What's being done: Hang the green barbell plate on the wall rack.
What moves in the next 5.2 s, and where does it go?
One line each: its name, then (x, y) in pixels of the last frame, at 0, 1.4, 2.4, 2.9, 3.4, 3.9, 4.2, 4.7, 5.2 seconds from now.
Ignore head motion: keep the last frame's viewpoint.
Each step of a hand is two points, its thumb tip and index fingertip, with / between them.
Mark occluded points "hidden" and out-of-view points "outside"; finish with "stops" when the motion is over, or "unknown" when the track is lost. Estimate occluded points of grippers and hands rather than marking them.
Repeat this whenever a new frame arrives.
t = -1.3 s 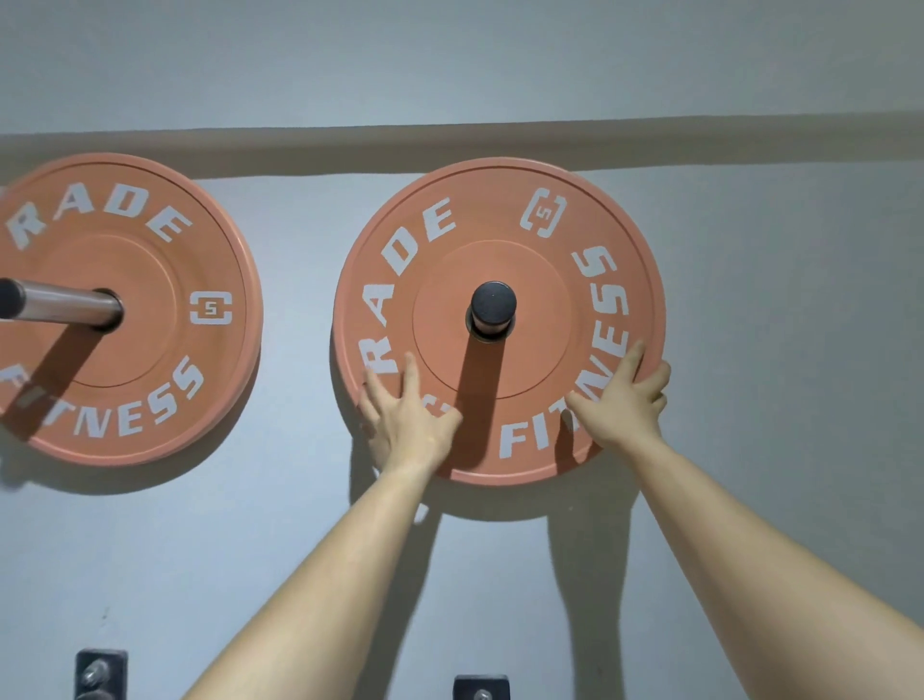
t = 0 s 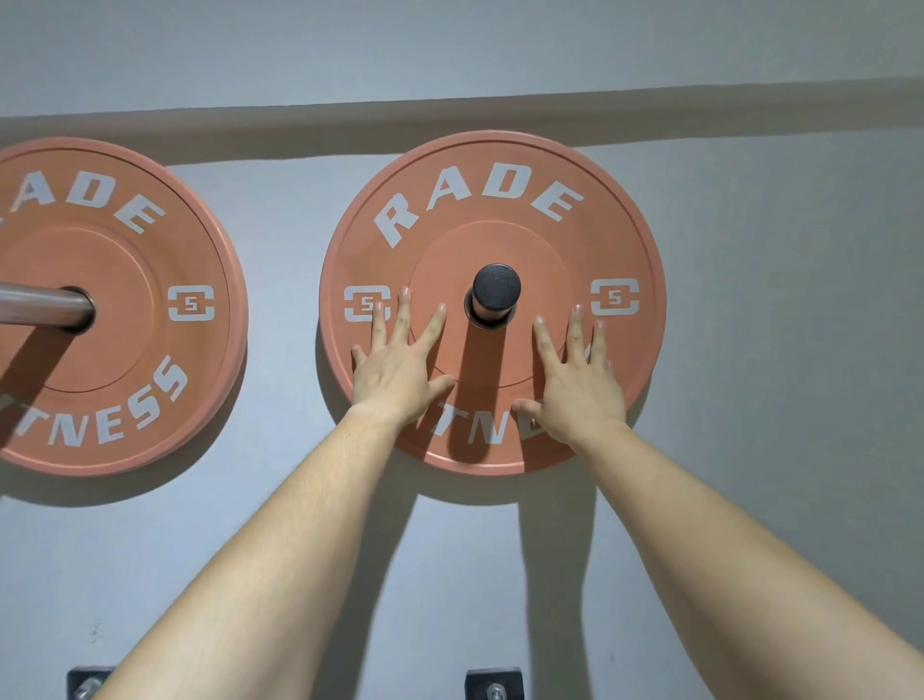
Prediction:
orange 5 kg barbell plate: (492, 300) (504, 379) stops

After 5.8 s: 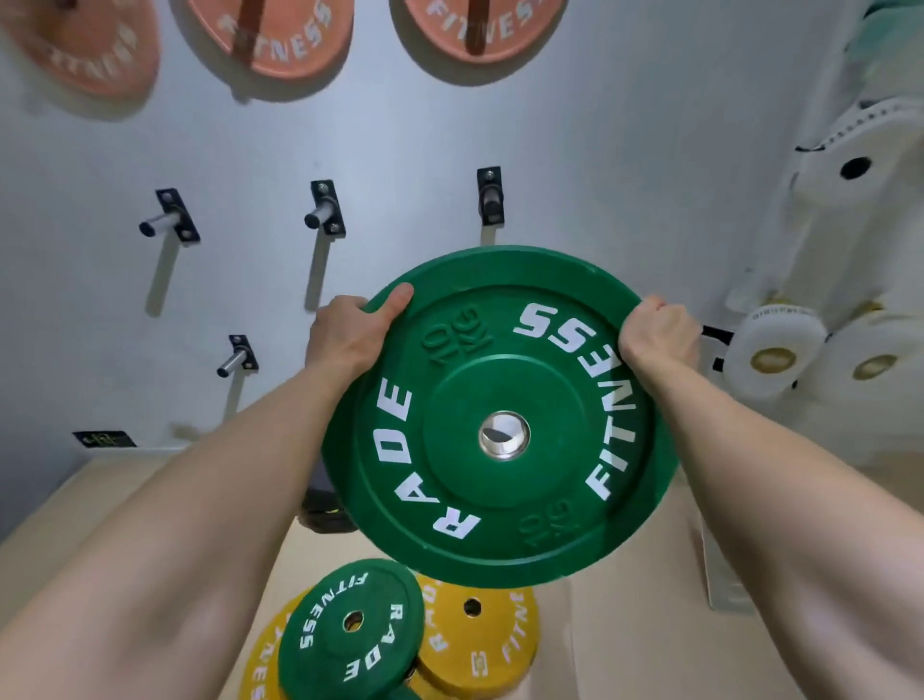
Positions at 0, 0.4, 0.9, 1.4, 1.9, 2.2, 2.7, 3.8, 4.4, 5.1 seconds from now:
green 10 kg barbell plate: (502, 427) (482, 287) (460, 149) (486, 155) (494, 173) stops
left hand: (412, 285)/(376, 330) (398, 163)/(363, 220) (406, 78)/(385, 119) (441, 106)/(421, 134) (453, 135)/(435, 159) (453, 136)/(435, 158) (436, 151)/(425, 176) (436, 187)/(418, 203) (475, 177)/(447, 225) (428, 170)/(421, 173)
right hand: (667, 299)/(660, 324) (640, 183)/(627, 216) (567, 86)/(565, 111) (559, 111)/(556, 130) (558, 138)/(554, 153) (562, 144)/(555, 159) (552, 125)/(543, 146) (508, 150)/(515, 131) (518, 221)/(507, 176) (505, 131)/(503, 114)

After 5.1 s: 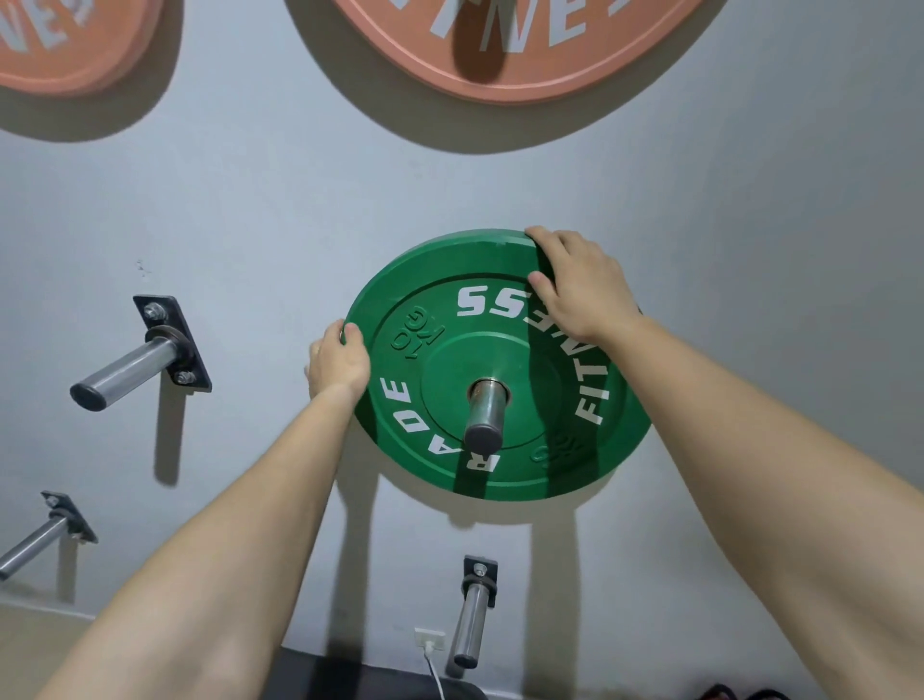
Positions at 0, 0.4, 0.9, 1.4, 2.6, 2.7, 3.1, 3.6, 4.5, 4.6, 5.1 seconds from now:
left hand: (349, 325)/(340, 320) (373, 306)/(378, 280) (427, 263)/(456, 219) (375, 306)/(343, 293) (360, 382)/(339, 360) (359, 387)/(339, 365) (358, 383)/(336, 362) (329, 391)/(294, 370) unknown
right hand: (534, 269)/(533, 227) (579, 307)/(586, 256) (513, 210)/(512, 187) (584, 294)/(599, 259) (620, 396)/(644, 375) (622, 391)/(647, 370) (619, 393)/(660, 387) (557, 417)/(571, 437) unknown

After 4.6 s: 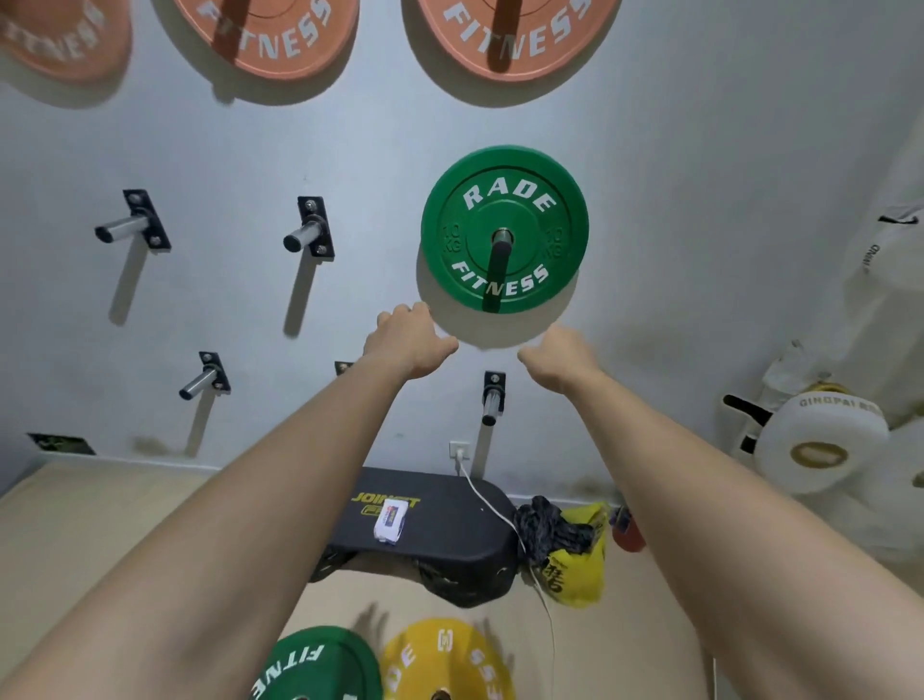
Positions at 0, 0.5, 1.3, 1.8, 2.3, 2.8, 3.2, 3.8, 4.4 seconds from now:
green 10 kg barbell plate: (321, 670) (321, 670) (321, 670) (321, 670) outside outside outside (271, 593) (226, 375)
left hand: (449, 338)/(424, 315) (339, 459)/(317, 399) outside/(154, 690) outside/(239, 656) (273, 680)/(262, 651) (278, 659)/(267, 672) (258, 664)/(246, 671) (131, 531)/(130, 543) (40, 263)/(31, 289)
right hand: (526, 355)/(541, 361) (448, 476)/(493, 442) outside outside outside outside outside (246, 632)/(267, 670) (177, 385)/(207, 423)

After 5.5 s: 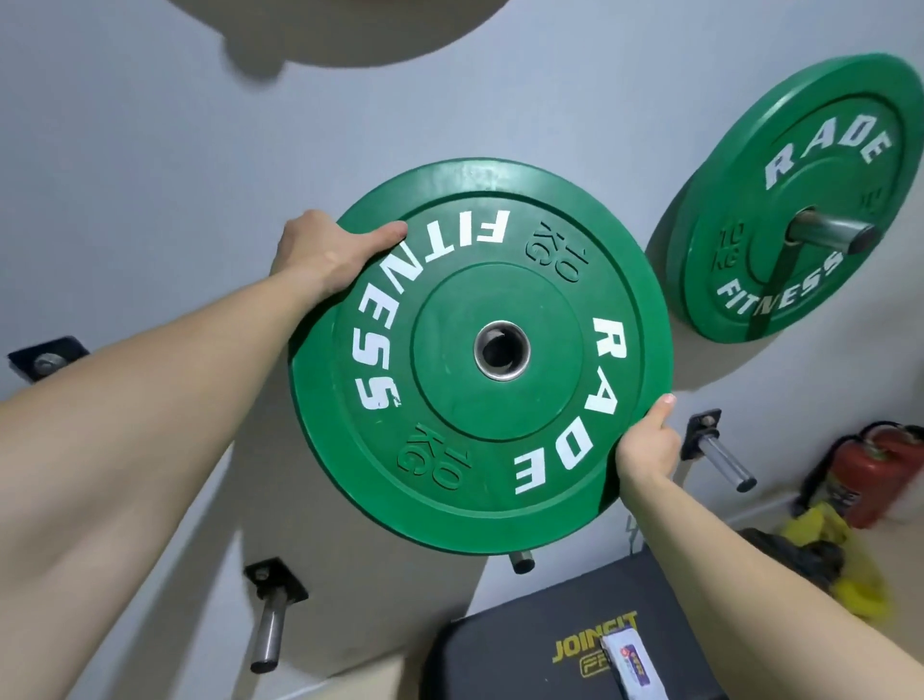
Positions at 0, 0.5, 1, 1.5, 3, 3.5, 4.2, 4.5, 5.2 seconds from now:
green 10 kg barbell plate: (491, 354) (496, 344) (499, 336) (492, 322) (470, 296) stops
left hand: (408, 225)/(348, 253) (441, 213)/(392, 235) (468, 210)/(406, 207) (481, 210)/(412, 194) (363, 286)/(325, 247) (402, 245)/(378, 169) (392, 247)/(337, 193) (393, 222)/(369, 178) (354, 304)/(318, 284)
right hand: (677, 400)/(633, 434) (660, 425)/(615, 440) (587, 373)/(592, 419) (540, 292)/(537, 344) (515, 196)/(525, 136) (450, 179)/(428, 141) (544, 195)/(539, 140) (518, 183)/(509, 127) (597, 275)/(602, 240)

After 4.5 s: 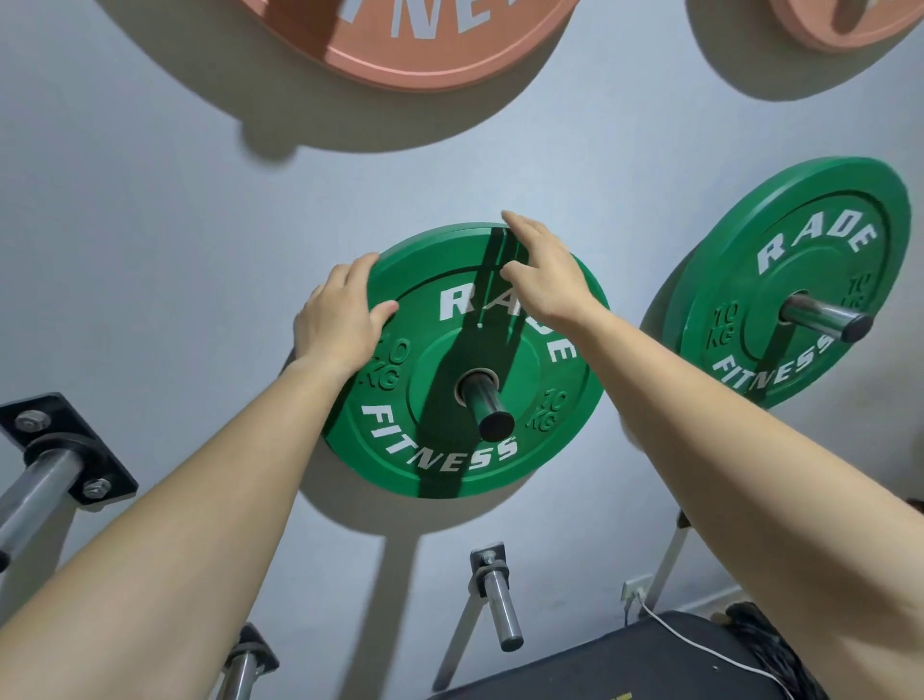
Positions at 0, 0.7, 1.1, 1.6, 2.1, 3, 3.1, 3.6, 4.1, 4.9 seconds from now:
left hand: (393, 298)/(371, 254) (348, 374)/(313, 353) (348, 373)/(313, 345) (356, 377)/(301, 351) (485, 474)/(413, 417) unknown
right hand: (518, 269)/(511, 214) (595, 352)/(599, 316) (579, 355)/(612, 315) (616, 347)/(632, 318) (736, 425)/(740, 368) unknown

